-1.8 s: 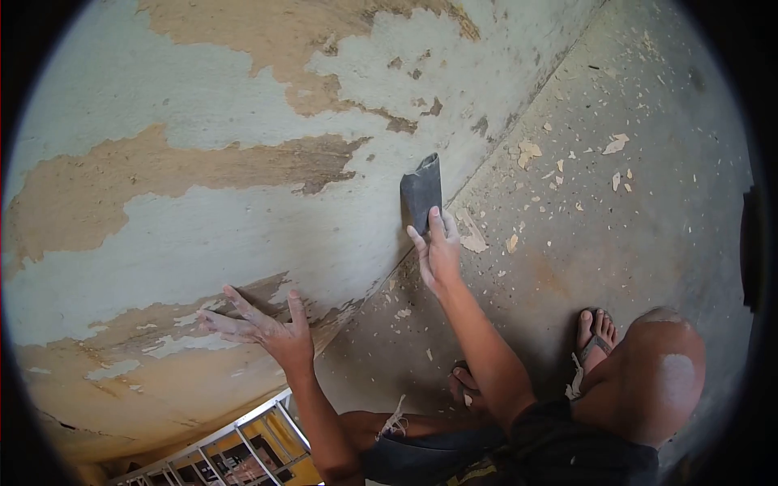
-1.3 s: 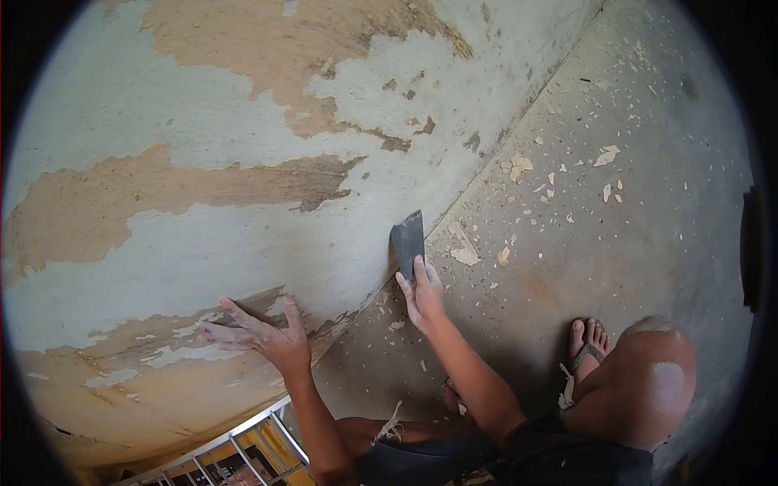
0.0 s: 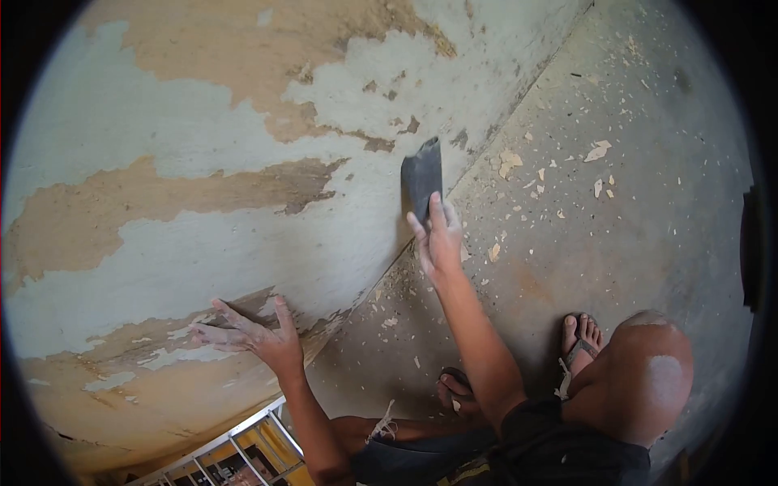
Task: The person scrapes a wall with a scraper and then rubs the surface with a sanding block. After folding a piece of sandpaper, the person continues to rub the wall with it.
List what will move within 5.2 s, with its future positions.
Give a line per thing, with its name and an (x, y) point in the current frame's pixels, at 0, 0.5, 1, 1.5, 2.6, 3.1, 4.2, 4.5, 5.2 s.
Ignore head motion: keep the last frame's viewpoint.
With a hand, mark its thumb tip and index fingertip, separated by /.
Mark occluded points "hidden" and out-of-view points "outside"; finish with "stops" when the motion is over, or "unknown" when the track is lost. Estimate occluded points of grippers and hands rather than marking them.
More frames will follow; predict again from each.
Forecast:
folded dark gray sandpaper: (423, 180) (417, 202) (415, 155) (400, 201) (400, 229) (361, 242) (338, 295) (343, 294) (349, 290)
right hand: (437, 201)/(429, 198) (435, 207)/(426, 208) (432, 187)/(426, 186) (417, 211)/(410, 208) (410, 235)/(413, 230) (380, 250)/(391, 237) (359, 292)/(367, 279) (370, 293)/(376, 284) (365, 291)/(374, 282)

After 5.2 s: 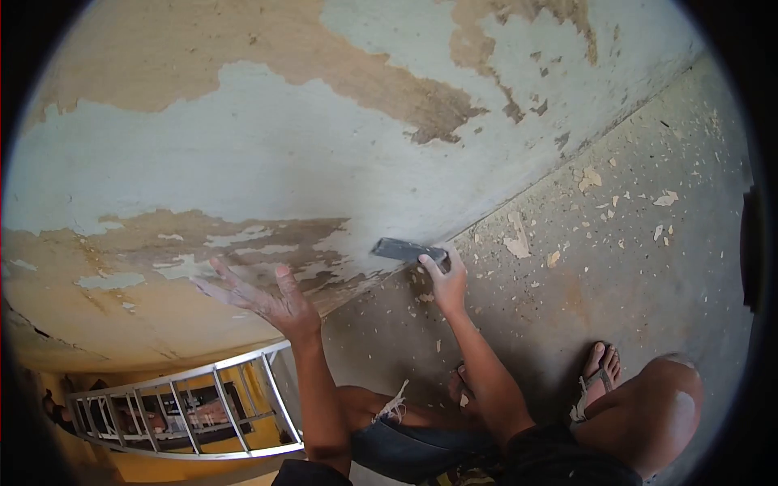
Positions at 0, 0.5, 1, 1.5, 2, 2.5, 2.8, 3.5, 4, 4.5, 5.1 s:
folded dark gray sandpaper: (408, 252) (400, 245) (427, 244) (394, 243) (415, 244) (412, 237) (431, 241) (440, 236) (424, 231) (439, 232) (423, 233)
left hand: (283, 259)/(216, 256) (290, 254)/(222, 247) (295, 253)/(226, 243) (302, 251)/(232, 242) (301, 250)/(231, 240) (295, 274)/(223, 260) (289, 269)/(219, 256) (290, 263)/(221, 252) unknown
right hand: (426, 257)/(436, 251) (416, 252)/(428, 242) (435, 250)/(441, 244) (419, 248)/(428, 238) (423, 247)/(431, 242) (427, 244)/(436, 238) (438, 248)/(446, 242) (447, 236)/(453, 231) (444, 240)/(452, 232) (448, 234)/(455, 227) (443, 241)/(450, 235)

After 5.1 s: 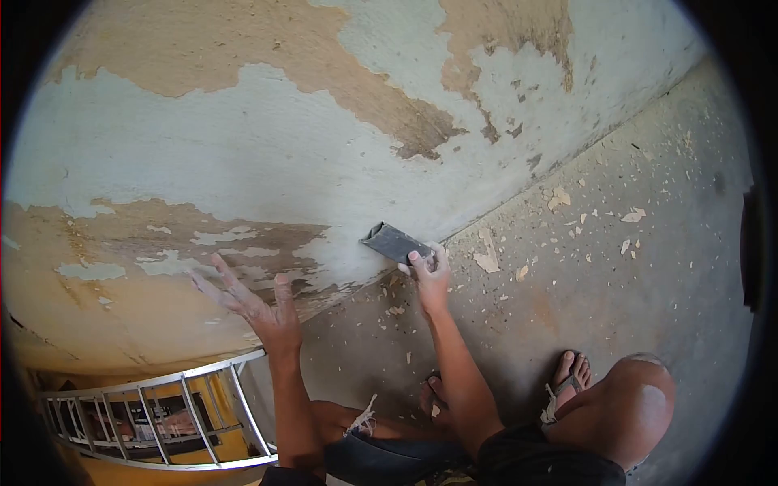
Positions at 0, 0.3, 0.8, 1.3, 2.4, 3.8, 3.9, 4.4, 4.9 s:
folded dark gray sandpaper: (397, 245) (395, 252) (401, 248) (404, 253) (373, 259) (363, 274) (342, 272) (374, 275) (348, 282)
left hand: (281, 272)/(211, 256) (281, 267)/(213, 252) (276, 268)/(204, 258) (272, 270)/(202, 257) (276, 265)/(208, 252) (258, 273)/(193, 265) (257, 277)/(194, 267) (253, 274)/(194, 263) (261, 276)/(200, 264)
right hand: (416, 254)/(423, 248) (414, 258)/(421, 250) (414, 253)/(422, 248) (411, 256)/(418, 252) (390, 261)/(399, 255) (378, 275)/(387, 268) (363, 275)/(372, 265) (380, 275)/(389, 270) (365, 282)/(375, 278)

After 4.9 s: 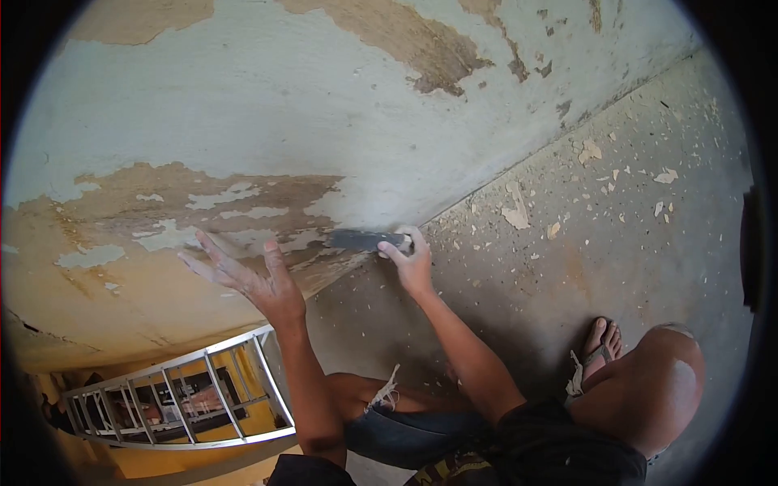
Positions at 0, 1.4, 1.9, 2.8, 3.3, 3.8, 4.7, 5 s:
folded dark gray sandpaper: (368, 242) (394, 246) (408, 243) (383, 257) (361, 252) (319, 293) (381, 245) (358, 244)
left hand: (267, 238)/(198, 231) (236, 329)/(229, 316) (236, 304)/(227, 288) (244, 308)/(230, 296) (281, 305)/(257, 282) (312, 294)/(308, 288) (280, 272)/(223, 276) (289, 264)/(230, 265)
right hand: (386, 241)/(397, 236) (406, 252)/(409, 243) (412, 254)/(413, 238) (395, 262)/(396, 254) (372, 260)/(373, 250) (342, 294)/(338, 275) (386, 253)/(391, 240) (373, 252)/(379, 240)

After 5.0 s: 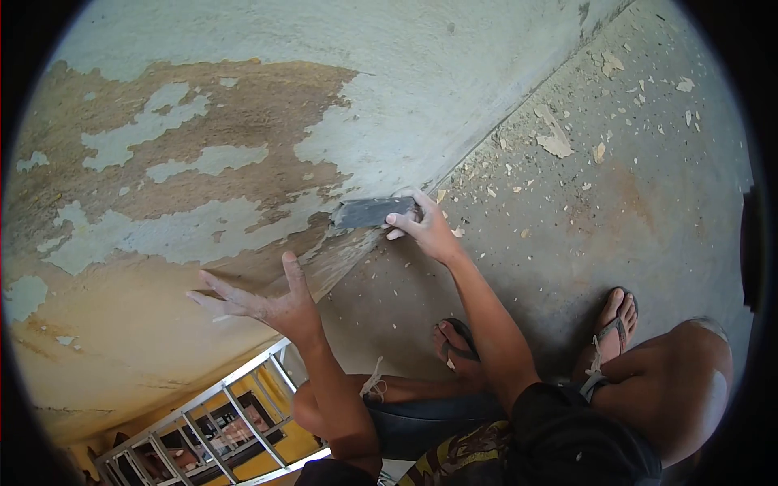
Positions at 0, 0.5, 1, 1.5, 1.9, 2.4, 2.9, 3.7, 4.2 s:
folded dark gray sandpaper: (373, 213) (415, 207) (372, 218) (401, 214) (403, 216) (368, 220) (397, 212) (381, 205) (390, 200)
left hand: (286, 255)/(201, 274) (305, 228)/(197, 270) (307, 234)/(204, 270) unknown
right hand: (396, 218)/(399, 201) (419, 212)/(425, 198) (393, 223)/(400, 210) (405, 222)/(410, 208) (408, 222)/(414, 209) (389, 227)/(396, 210) (399, 218)/(405, 204) (393, 219)/(400, 204) (395, 214)/(401, 199)

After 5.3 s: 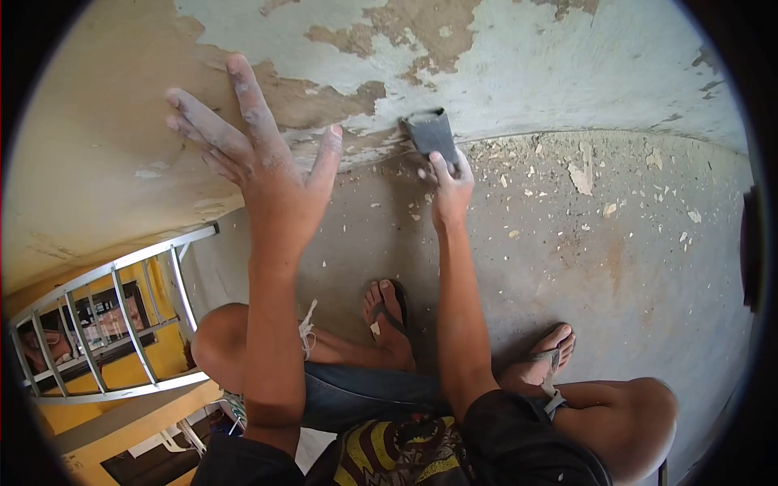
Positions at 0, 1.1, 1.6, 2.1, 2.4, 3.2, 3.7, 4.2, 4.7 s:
folded dark gray sandpaper: (433, 140) (427, 136) (413, 120) (427, 140) (430, 141) (430, 143) (401, 130) (416, 139) (412, 146)
right hand: (432, 148)/(440, 138) (427, 149)/(434, 138) (423, 148)/(430, 136) (428, 152)/(434, 142) (431, 155)/(438, 145) (433, 152)/(441, 143) (416, 152)/(423, 139) (417, 151)/(423, 140) (419, 161)/(426, 151)

